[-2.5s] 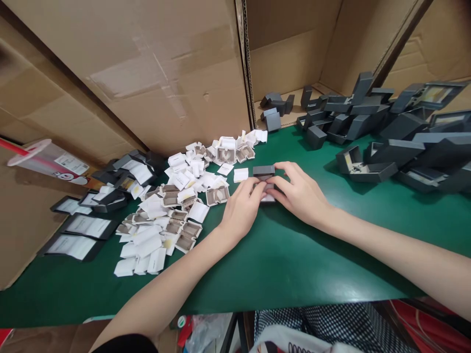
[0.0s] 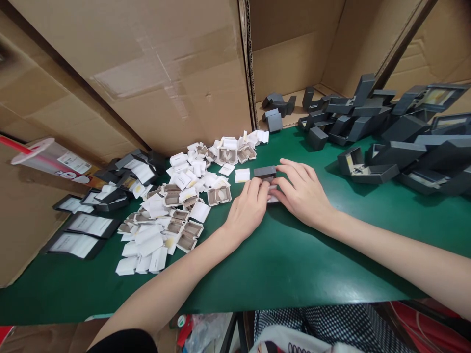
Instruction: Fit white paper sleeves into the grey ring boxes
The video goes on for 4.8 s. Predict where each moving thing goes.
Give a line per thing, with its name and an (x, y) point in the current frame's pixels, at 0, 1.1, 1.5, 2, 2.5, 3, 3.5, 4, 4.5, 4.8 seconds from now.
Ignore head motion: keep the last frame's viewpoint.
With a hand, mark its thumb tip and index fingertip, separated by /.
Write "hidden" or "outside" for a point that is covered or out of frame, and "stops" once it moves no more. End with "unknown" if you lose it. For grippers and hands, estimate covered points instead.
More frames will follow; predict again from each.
grey ring box: (266, 179) (266, 180) (267, 177) (268, 173) (264, 179) (265, 182) (265, 194) (264, 207) (264, 200) (257, 194)
white ring cushion insert: (271, 194) (271, 195) (271, 189) (271, 183) (268, 187) (260, 189) (264, 195) (261, 204) (262, 205) (257, 199)
white paper sleeve: hidden hidden hidden hidden hidden hidden (221, 173) (228, 174) (234, 149) (262, 171)
left hand: (267, 193)/(267, 185) (270, 197)/(268, 193) (272, 205)/(272, 188) (281, 218)/(275, 188) (249, 194)/(260, 189) (263, 206)/(264, 189) (268, 213)/(266, 202) (263, 204)/(266, 199) (260, 200)/(268, 198) (255, 190)/(260, 192)
right hand: (274, 187)/(274, 186) (276, 188)/(275, 192) (278, 186)/(274, 187) (287, 194)/(273, 200) (300, 177)/(287, 183) (271, 208)/(265, 217) (227, 172)/(223, 174) (234, 180)/(223, 178) (240, 160)/(233, 160) (272, 167)/(270, 168)

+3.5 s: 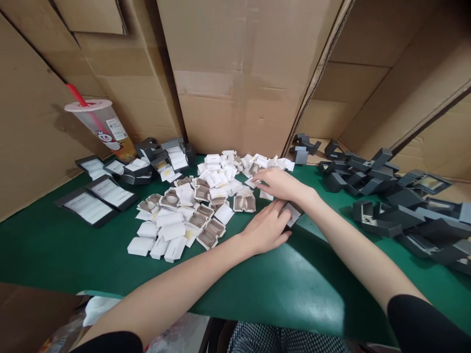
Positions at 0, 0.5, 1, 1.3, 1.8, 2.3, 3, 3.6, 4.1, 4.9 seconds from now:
grey ring box: (293, 213) (289, 224) (291, 218) (285, 210) (281, 209) (283, 210) (286, 213) stops
white paper sleeve: (252, 182) (256, 185) (278, 166) (295, 192) (295, 191) (284, 199) (284, 202) (289, 200) stops
left hand: (289, 231)/(290, 220) (289, 221)/(291, 218) (288, 217)/(292, 217) (285, 207)/(285, 210) (284, 207)/(285, 198) (282, 202)/(285, 195) (287, 202)/(283, 211) (287, 205)/(283, 209) (285, 203)/(282, 205) (278, 205)/(286, 198)
right hand: (259, 183)/(252, 183) (260, 192)/(249, 187) (279, 177)/(274, 175) (305, 191)/(304, 192) (298, 199)/(301, 200) (297, 207)/(291, 204) (293, 209)/(289, 206) (300, 203)/(298, 207) (298, 203)/(295, 197) (298, 204)/(296, 199)

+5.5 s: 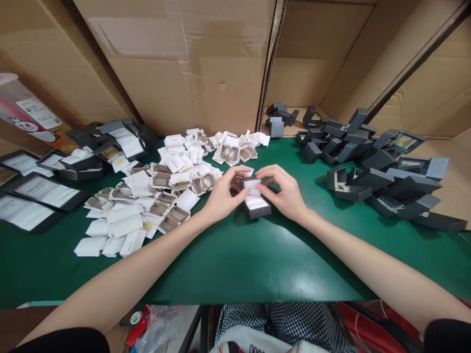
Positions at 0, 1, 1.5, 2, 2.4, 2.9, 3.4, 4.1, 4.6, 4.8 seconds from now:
grey ring box: (256, 198) (255, 202) (257, 205) (256, 204) (258, 179) (107, 185) (93, 181) stops
white ring cushion insert: (257, 203) (256, 208) (258, 212) (256, 212) (260, 185) (102, 192) hidden hidden hidden hidden
white paper sleeve: (252, 184) (252, 188) (255, 193) (252, 190) (249, 171) hidden hidden hidden hidden hidden
grey ring box: hidden hidden hidden hidden hidden hidden hidden hidden (279, 157) (274, 168)
left hand: (250, 190)/(251, 173) (251, 193)/(251, 188) (253, 195)/(243, 200) (249, 194)/(240, 199) (256, 193)/(247, 190) (256, 215)/(259, 203) (256, 224)/(261, 210) (255, 207)/(261, 203) (253, 181)/(257, 163) (257, 178)/(266, 155)
right hand: (258, 185)/(257, 181) (257, 192)/(255, 182) (257, 190)/(252, 188) (253, 194)/(249, 186) (250, 167)/(251, 164) (99, 173)/(89, 161) (110, 175)/(111, 180) (285, 158)/(280, 152) (288, 174)/(277, 173) (288, 186)/(277, 188)

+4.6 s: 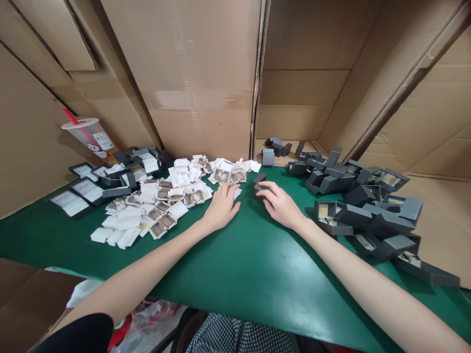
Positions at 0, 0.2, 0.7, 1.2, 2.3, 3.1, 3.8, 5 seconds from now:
grey ring box: (261, 183) (254, 192) (256, 193) (253, 196) (247, 210) (248, 201) (245, 195) (259, 206)
white paper sleeve: (237, 193) (237, 193) (239, 193) (240, 192) (258, 196) (268, 194) (258, 204) (260, 204)
left hand: (237, 202)/(241, 186) (242, 200)/(251, 181) (244, 200)/(251, 191) (239, 196)/(239, 196) (250, 195)/(251, 197) (250, 206)/(252, 193) (246, 199)/(248, 191) (248, 205)/(259, 193)
right hand: (267, 200)/(257, 197) (262, 210)/(251, 211) (270, 208)/(258, 212) (268, 209)/(260, 205) (264, 204)/(264, 198) (274, 192)/(274, 194) (261, 209)/(262, 207) (261, 207)/(264, 207)

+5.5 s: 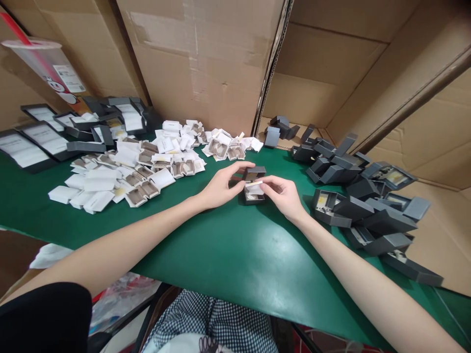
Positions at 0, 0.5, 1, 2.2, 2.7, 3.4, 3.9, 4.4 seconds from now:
grey ring box: (255, 185) (254, 186) (250, 190) (248, 191) (247, 190) (239, 189) (240, 187) (240, 183)
left hand: (245, 183)/(256, 167) (247, 184)/(256, 166) (249, 186)/(254, 176) (246, 183)/(252, 180) (248, 180)/(252, 176) (235, 183)/(244, 169) (235, 185)/(249, 169) (235, 181)/(244, 161)
right hand: (259, 184)/(256, 184) (261, 184)/(269, 182) (255, 190)/(257, 194) (253, 195)/(251, 199) (260, 194)/(255, 198) (257, 190)/(258, 184) (256, 189)/(255, 190) (255, 190)/(250, 185)

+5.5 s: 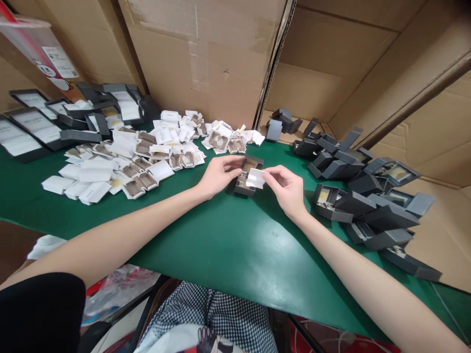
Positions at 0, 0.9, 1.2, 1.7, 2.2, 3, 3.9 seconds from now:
left hand: (244, 172)/(248, 160) (248, 179)/(250, 167) (248, 178)/(250, 166) (248, 178)/(250, 167) (247, 178)/(250, 165) (253, 183)/(253, 173) (247, 177)/(245, 177)
right hand: (264, 175)/(262, 176) (262, 177)/(265, 178) (260, 179)/(263, 177) (262, 176)/(265, 172) (259, 179)/(262, 179) (257, 183)/(261, 180) (247, 192)/(246, 193)

